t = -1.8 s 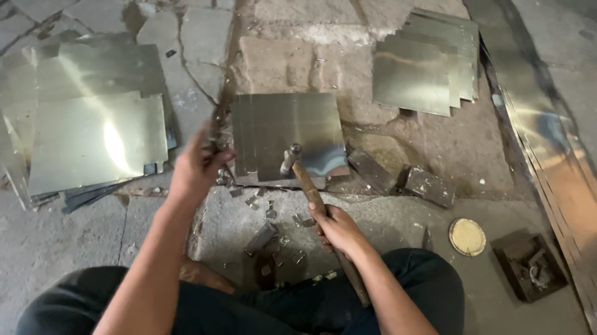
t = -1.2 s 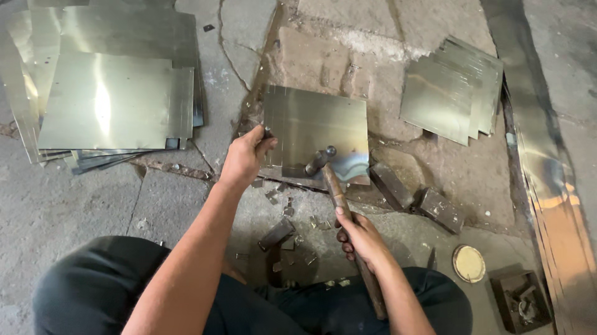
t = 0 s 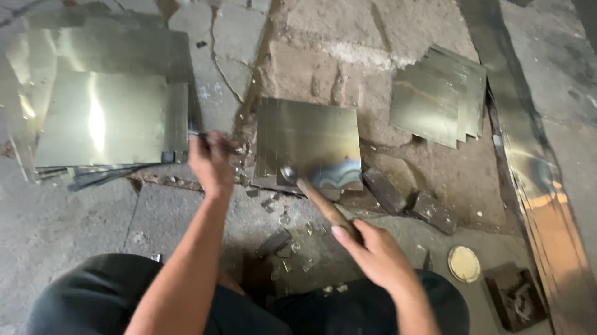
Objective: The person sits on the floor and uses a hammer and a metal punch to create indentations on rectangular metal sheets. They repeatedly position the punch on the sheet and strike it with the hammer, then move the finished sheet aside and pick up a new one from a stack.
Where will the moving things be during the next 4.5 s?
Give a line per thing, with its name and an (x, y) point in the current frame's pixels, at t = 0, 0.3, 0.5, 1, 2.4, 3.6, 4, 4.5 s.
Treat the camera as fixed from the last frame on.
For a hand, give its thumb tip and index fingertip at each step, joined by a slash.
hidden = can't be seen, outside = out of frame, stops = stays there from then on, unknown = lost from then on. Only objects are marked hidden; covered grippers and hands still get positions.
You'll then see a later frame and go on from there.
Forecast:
ball-peen hammer with wooden handle: (334, 216) (366, 251) (393, 283) (393, 283) (393, 283) (393, 283) (392, 278) (384, 277)
metal sheet with blue heat stain: (308, 144) (308, 144) (304, 155) (328, 167) (301, 186) (261, 151) stops
thin steel chisel: (207, 139) (212, 165) (215, 184) (224, 230) stops
thick rectangular steel punch: (274, 243) (274, 243) (274, 243) (274, 243) hidden hidden hidden (295, 159)
left hand: (221, 134)/(225, 142) (262, 180)/(234, 182) (262, 181)/(242, 180) (295, 197)/(292, 196) (249, 161)/(255, 177) (296, 242)/(281, 223) (294, 245)/(277, 237) (306, 164)/(299, 156)
right hand: (335, 232)/(346, 237) (359, 245)/(372, 242) (345, 235)/(347, 230) (347, 229)/(330, 224) (416, 216)/(395, 210) (350, 249)/(365, 230) (360, 273)/(375, 262) (354, 267)/(368, 246)

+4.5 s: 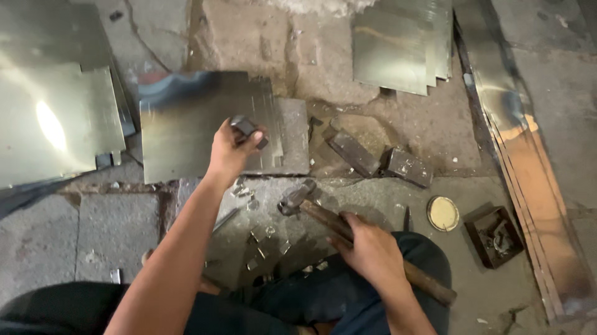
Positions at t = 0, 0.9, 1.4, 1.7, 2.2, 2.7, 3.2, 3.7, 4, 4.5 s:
ball-peen hammer with wooden handle: (362, 242) (361, 241) (362, 242) (357, 183) (379, 147) (334, 238) (330, 226) (350, 167) (334, 218) (328, 219)
thick rectangular steel punch: (248, 131) (256, 143) (258, 144) (260, 149) (266, 146) (260, 145) (265, 144) (272, 148) (259, 135) (265, 225)
left hand: (261, 135)/(252, 128) (269, 149)/(265, 144) (270, 153)/(267, 145) (271, 156)/(269, 147) (275, 155)/(270, 146) (270, 150)/(267, 145) (275, 153)/(272, 145) (280, 157)/(273, 147) (273, 154)/(261, 150) (280, 172)/(271, 142)
right hand: (329, 238)/(343, 213) (326, 237)/(341, 217) (347, 249)/(357, 237) (359, 216)/(340, 221) (377, 191)/(350, 206) (335, 223)/(328, 248) (331, 214)/(323, 239) (344, 204)/(329, 218) (335, 208)/(330, 233) (326, 208)/(321, 234)

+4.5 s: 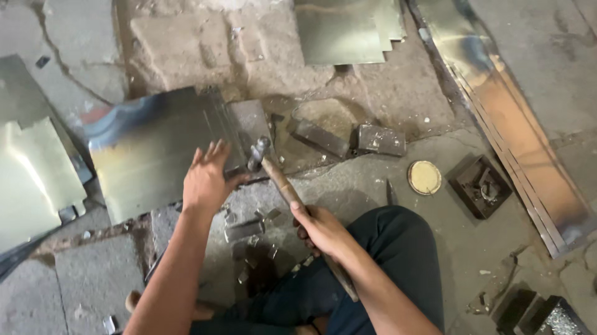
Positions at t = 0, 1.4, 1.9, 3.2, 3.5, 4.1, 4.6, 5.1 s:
ball-peen hammer with wooden handle: (300, 212) (302, 211) (299, 213) (296, 211) (304, 183) (302, 173) (299, 180) (294, 183)
left hand: (245, 176)/(228, 148) (234, 171)/(225, 164) (235, 174)/(221, 168) (229, 159)/(215, 161) (221, 160)/(180, 124) (221, 162)/(173, 119) (219, 163)/(150, 116) (218, 159)/(161, 116)
right hand: (295, 203)/(298, 228) (294, 201)/(296, 227) (293, 200)/(294, 226) (290, 198)/(292, 223) (310, 194)/(310, 215) (291, 175)/(316, 180) (285, 184)/(317, 190) (280, 186)/(310, 192)

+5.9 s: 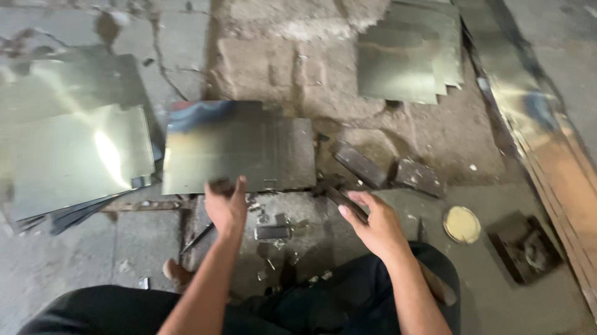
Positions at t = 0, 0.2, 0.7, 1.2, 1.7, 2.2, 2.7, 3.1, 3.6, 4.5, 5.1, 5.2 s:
ball-peen hammer with wooden handle: (378, 234) (378, 239) (369, 210) (353, 198) (368, 219) stops
metal sheet with blue heat stain: (226, 149) (222, 146) (208, 136) (43, 144) hidden hidden hidden (75, 159) stops
notched silver metal sheet: (397, 63) (397, 63) (397, 63) (397, 63) (397, 63) (397, 63) (406, 73) (327, 93) (241, 95) (211, 126) stops
thin steel chisel: (197, 238) (197, 238) (197, 238) (197, 238) (197, 238) (197, 238) (197, 238) (197, 238) (197, 238) (220, 197) (217, 126) (217, 125)
left hand: (245, 179)/(224, 176) (234, 183)/(227, 194) (203, 149)/(206, 148) (73, 161)/(55, 174) (251, 207)/(250, 188) (244, 203)/(242, 191) (245, 198)/(242, 186) (180, 126)/(206, 128) (193, 148)/(185, 141) (215, 203)/(213, 205) (243, 134)/(237, 132) (244, 135)/(238, 132)
right hand: (343, 210)/(352, 194) (340, 214)/(349, 198) (346, 202)/(353, 193) (333, 192)/(342, 184) (373, 128)/(368, 132) (420, 101)/(411, 110) (415, 92)/(413, 95) (378, 79)/(377, 80) (347, 84)/(327, 94) (303, 200)/(305, 196) stops

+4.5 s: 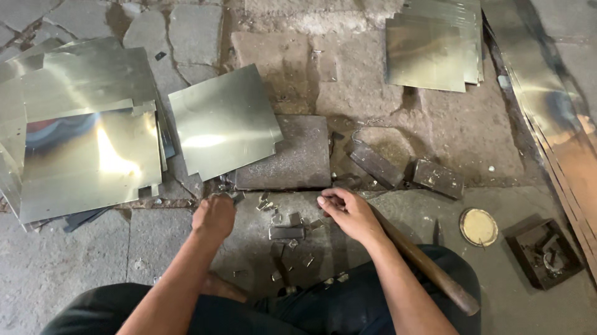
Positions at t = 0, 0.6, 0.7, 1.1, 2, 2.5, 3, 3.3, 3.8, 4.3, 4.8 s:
ball-peen hammer with wooden handle: (399, 242) (399, 242) (399, 242) (399, 242) (361, 193) (357, 198) (368, 211) (369, 214) (366, 213) (364, 208) (363, 208)
notched silver metal sheet: (226, 122) (226, 122) (226, 122) (226, 122) (226, 122) (226, 122) (228, 113) (225, 109) (201, 114) stops
thin steel chisel: (233, 198) (246, 125) (246, 125) (246, 124) (253, 132) (193, 124) (179, 164) (204, 157) (216, 132) stops
left hand: (227, 203)/(225, 205) (259, 131)/(252, 129) (259, 132)/(253, 129) (259, 131)/(252, 129) (267, 139)/(264, 132) (213, 121)/(215, 124) (205, 157)/(198, 170) (228, 152)/(223, 164) (235, 134)/(232, 133) stops
right hand: (321, 203)/(323, 197) (322, 201)/(321, 195) (320, 200)/(320, 196) (320, 203)/(319, 198) (352, 200)/(348, 210) (342, 199)/(358, 210) (345, 212)/(365, 198) (343, 211)/(364, 198) (336, 211)/(359, 200) stops

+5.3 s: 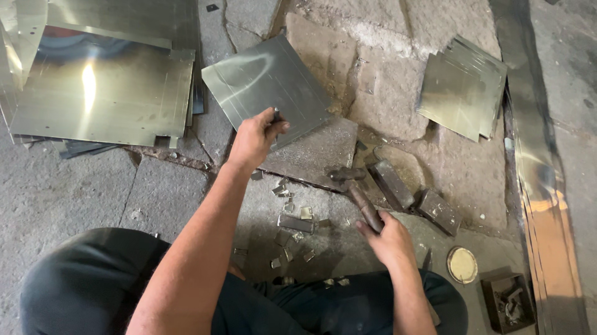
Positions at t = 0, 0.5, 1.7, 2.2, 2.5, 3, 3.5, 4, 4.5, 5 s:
ball-peen hammer with wooden handle: (379, 227) (354, 188) (379, 233) (372, 226) (379, 224) (398, 241) stops
notched silver metal sheet: (267, 91) (267, 91) (274, 83) outside outside stops
notched silver metal sheet: (454, 98) (454, 98) (454, 98) (454, 98) (454, 98) (454, 98) (456, 103) (472, 110) (392, 138) (288, 87)
thin steel chisel: (275, 117) (284, 128) (228, 105) outside (246, 103) (273, 191) (254, 212) (255, 195) (283, 123) (253, 130)
left hand: (287, 125)/(280, 123) (292, 136)/(286, 130) (246, 104)/(244, 113) outside/(197, 22) (263, 103)/(257, 124) (292, 198)/(280, 194) (274, 211)/(265, 207) (271, 194)/(264, 193) (287, 110)/(303, 123) (270, 131)/(263, 138)
right hand: (356, 223)/(373, 219) (349, 181)/(338, 200) (359, 224)/(370, 214) (361, 223)/(375, 213) (363, 225)/(376, 214) (424, 148)/(414, 149) (449, 128)/(440, 138) (465, 125)/(467, 126) (488, 116)/(474, 112) (388, 183)/(388, 177)

